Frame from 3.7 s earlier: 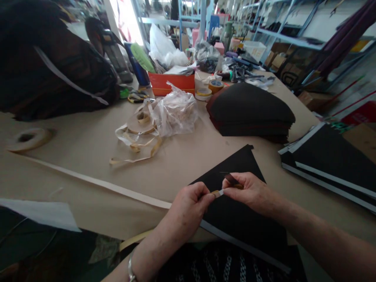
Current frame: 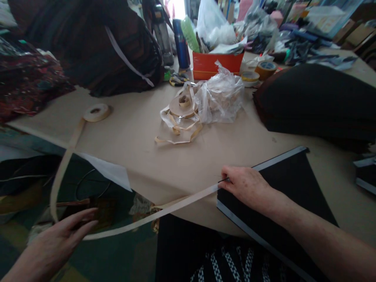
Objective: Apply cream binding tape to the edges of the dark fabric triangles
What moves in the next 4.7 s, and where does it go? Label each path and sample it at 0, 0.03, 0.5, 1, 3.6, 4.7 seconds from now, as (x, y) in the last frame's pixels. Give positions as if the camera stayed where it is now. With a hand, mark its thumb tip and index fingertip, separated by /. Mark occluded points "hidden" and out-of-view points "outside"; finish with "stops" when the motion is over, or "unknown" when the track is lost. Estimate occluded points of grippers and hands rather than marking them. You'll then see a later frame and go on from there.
cream binding tape: (141, 222) (140, 222) (92, 182) (92, 181) (206, 164) (261, 193)
yellow-handled cutting blade: (224, 179) (225, 180) (240, 199) (230, 208) (302, 107) (287, 178)
dark fabric triangle: (320, 90) (320, 90) (320, 90) (320, 90) (330, 82) (277, 157)
right hand: (221, 183)/(225, 180) (221, 182)/(226, 179) (229, 189)/(229, 194) (224, 193)/(216, 186) (309, 108)/(306, 106) (280, 189)/(267, 191)

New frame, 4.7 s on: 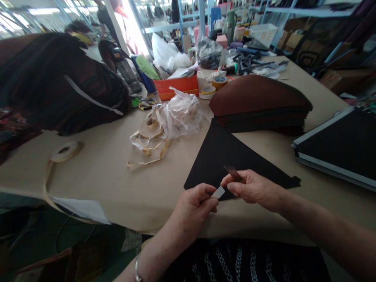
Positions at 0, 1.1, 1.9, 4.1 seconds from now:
cream binding tape: (217, 193) hidden hidden (137, 213)
yellow-handled cutting blade: (234, 175) (305, 167) (297, 164) (197, 196)
left hand: (217, 200)/(219, 196) (221, 193)/(211, 204) (220, 193)/(212, 203) (82, 219)/(74, 228)
right hand: (227, 186)/(224, 190) (298, 178)/(300, 182) (293, 172)/(294, 173) (202, 198)/(205, 201)

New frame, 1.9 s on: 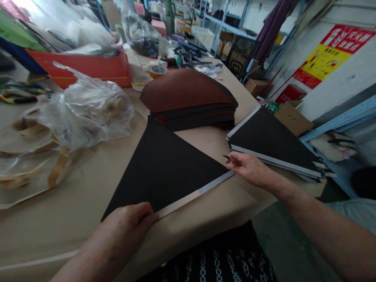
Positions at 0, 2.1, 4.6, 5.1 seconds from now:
yellow-handled cutting blade: (229, 159) (122, 233) (204, 159) (210, 171)
dark fabric triangle: (162, 168) (162, 168) (162, 168) (168, 181)
right hand: (227, 167)/(229, 167) (130, 233)/(135, 235) (206, 164)/(201, 159) (211, 178)/(206, 169)

